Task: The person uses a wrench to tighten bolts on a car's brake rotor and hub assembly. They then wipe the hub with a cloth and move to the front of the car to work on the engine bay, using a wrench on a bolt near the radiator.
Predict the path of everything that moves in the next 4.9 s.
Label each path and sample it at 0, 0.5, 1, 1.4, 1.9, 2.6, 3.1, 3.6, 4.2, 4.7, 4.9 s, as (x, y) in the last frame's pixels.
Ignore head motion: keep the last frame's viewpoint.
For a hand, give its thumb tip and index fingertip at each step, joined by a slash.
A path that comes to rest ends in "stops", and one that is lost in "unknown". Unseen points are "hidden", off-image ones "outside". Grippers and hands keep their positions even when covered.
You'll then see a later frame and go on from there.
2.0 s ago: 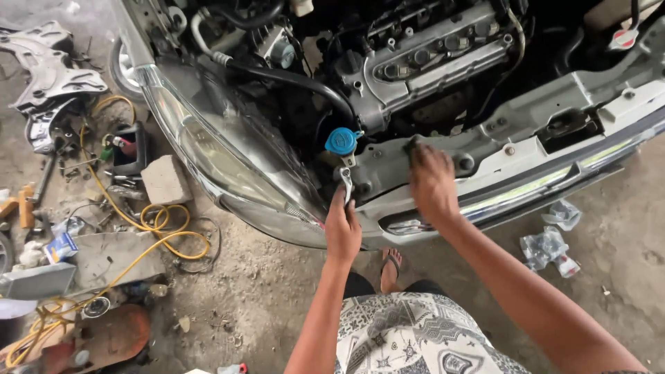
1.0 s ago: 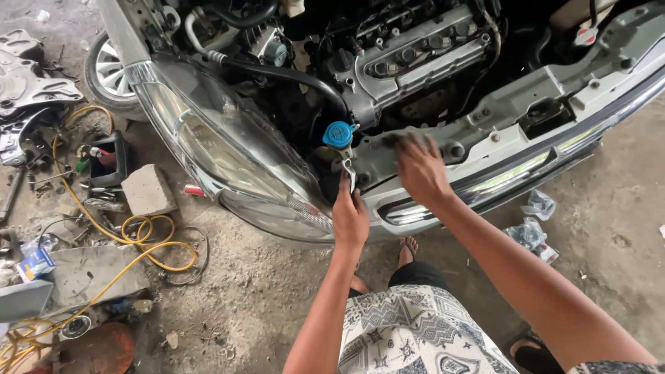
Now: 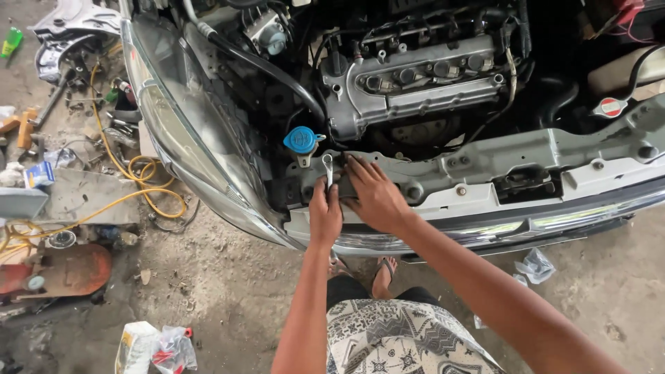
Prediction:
silver ring wrench: (329, 182) (325, 180) (328, 181) (357, 184) (409, 185) (411, 193) (401, 194) (398, 193) (361, 206) (342, 212) (334, 211)
dark cloth rag: (348, 166) (397, 164) (432, 160) (419, 168) (472, 163) (488, 153) (472, 163) (437, 167) (392, 164) (354, 165) (359, 156)
left hand: (331, 182)/(335, 175) (330, 182)/(330, 170) (333, 184)/(332, 173) (363, 190)/(363, 180) (414, 189)/(410, 183) (417, 196)/(412, 188) (407, 197)/(400, 186) (403, 196)/(398, 185) (363, 213)/(370, 204) (343, 217)/(349, 208) (338, 217)/(344, 206)
right hand: (345, 196)/(350, 164) (375, 184)/(393, 165) (399, 181)/(412, 172) (407, 189)/(414, 176) (460, 191)/(468, 172) (458, 185)/(479, 160) (449, 191)/(464, 163) (419, 198)/(428, 171) (383, 197)/(383, 173) (349, 194)/(348, 173) (349, 191)/(350, 170)

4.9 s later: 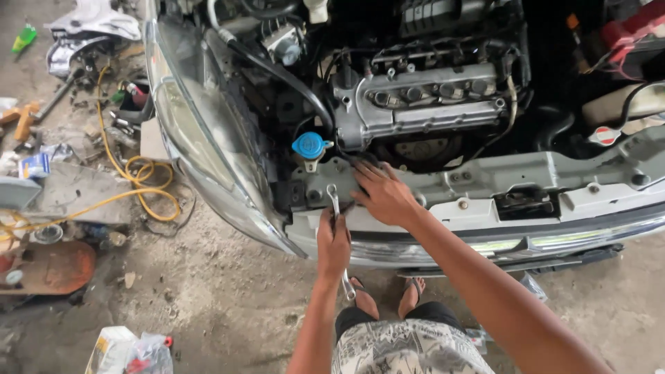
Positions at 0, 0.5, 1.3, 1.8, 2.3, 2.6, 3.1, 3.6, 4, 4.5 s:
silver ring wrench: (337, 212) (328, 212) (340, 209) (344, 207) (340, 189) (311, 197) (286, 192) (379, 183) (387, 163) (382, 162)
dark cloth rag: (363, 162) (345, 164) (371, 167) (367, 163) (362, 184) (360, 176) (330, 167) (326, 170) (328, 172) (329, 174)
left hand: (340, 218)/(346, 208) (330, 217)/(334, 210) (345, 212)/(349, 202) (346, 208)/(348, 199) (355, 184)/(341, 179) (328, 181)/(307, 187) (298, 180)/(293, 181) (361, 176)/(357, 176) (351, 186)/(347, 177) (341, 182)/(341, 176)
right hand: (352, 195)/(354, 175) (338, 197)/(336, 173) (365, 194)/(360, 177) (362, 187)/(357, 168) (369, 165)/(366, 163) (388, 143)/(387, 142) (368, 160)/(375, 145) (395, 198)/(390, 195) (400, 165)/(395, 163) (392, 159)/(387, 158)

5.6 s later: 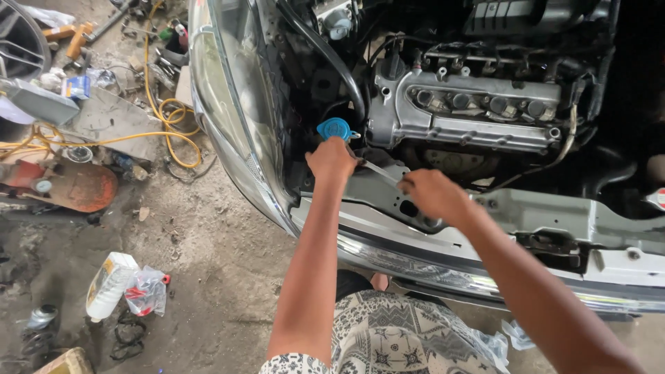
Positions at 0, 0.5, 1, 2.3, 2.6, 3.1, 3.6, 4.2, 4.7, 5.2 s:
silver ring wrench: (393, 180) (389, 180) (388, 178) (395, 150) (389, 179) (425, 191) (503, 209) (527, 282) (571, 282) (568, 241)
dark cloth rag: (353, 160) (352, 159) (352, 158) (350, 158) (352, 157) (353, 162) (422, 190) (484, 219) (469, 209) (476, 200)
left hand: (353, 158)/(350, 159) (354, 159)/(340, 155) (352, 159)/(340, 156) (351, 159)/(343, 160) (352, 159)/(346, 160) (377, 168)/(362, 163) (460, 201)/(454, 194) (483, 258)/(489, 251) (494, 212)/(490, 209) (499, 210)/(496, 204)
right hand: (405, 186)/(403, 183) (409, 194)/(403, 188) (411, 198)/(407, 192) (405, 157)/(407, 158) (397, 190)/(400, 187) (429, 211)/(429, 202) (510, 229)/(505, 222) (538, 302)/(528, 295) (585, 300)/(568, 291) (582, 255)/(572, 248)

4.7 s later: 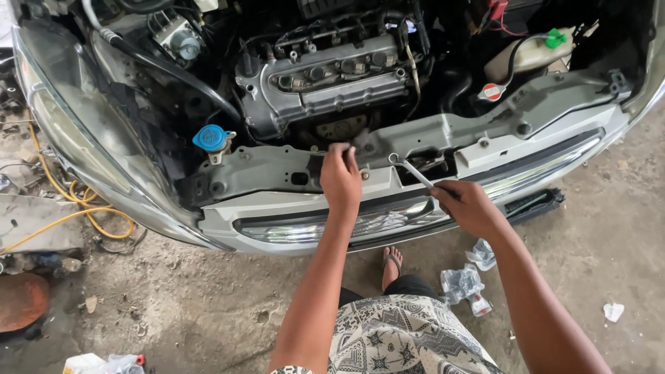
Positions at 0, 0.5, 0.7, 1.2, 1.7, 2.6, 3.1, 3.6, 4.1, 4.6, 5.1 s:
silver ring wrench: (425, 182) (417, 152) (412, 153) (392, 162) (383, 169) (387, 166) (387, 162) (389, 158) (390, 154) (401, 164) (415, 159)
dark cloth rag: (335, 158) (347, 150) (351, 149) (349, 144) (348, 144) (350, 146) (349, 145) (349, 145) (349, 143) (356, 142) (366, 141)
left hand: (355, 152)/(353, 152) (369, 151)/(366, 148) (372, 156)/(370, 153) (358, 155)/(353, 151) (356, 157)/(352, 149) (354, 158)/(349, 152) (353, 159)/(349, 153) (353, 159)/(349, 153) (353, 159)/(349, 153) (359, 157)/(354, 145) (373, 152)/(367, 144)
right hand: (436, 191)/(429, 190) (430, 158)/(425, 157) (424, 157)/(422, 153) (401, 167)/(400, 164) (388, 178)/(389, 178) (389, 174)/(391, 174) (390, 171)/(393, 171) (393, 167)/(395, 168) (395, 161)/(398, 163) (402, 173)/(404, 171) (419, 165)/(419, 166)

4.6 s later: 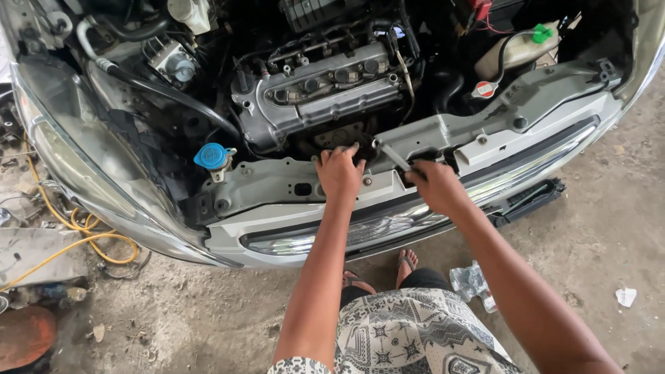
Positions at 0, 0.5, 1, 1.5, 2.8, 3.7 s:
silver ring wrench: (405, 166) (418, 160) (405, 156) (396, 169) (398, 166) (388, 177)
left hand: (362, 163)/(356, 152) (375, 157)/(369, 149) (374, 158)/(366, 148) (372, 158)/(365, 154) (366, 160)/(363, 154) (366, 162)/(364, 153)
right hand: (407, 176)/(409, 174) (423, 166)/(423, 167) (415, 161)/(417, 163) (402, 179)/(408, 183) (403, 172)/(403, 171) (390, 183)/(387, 196)

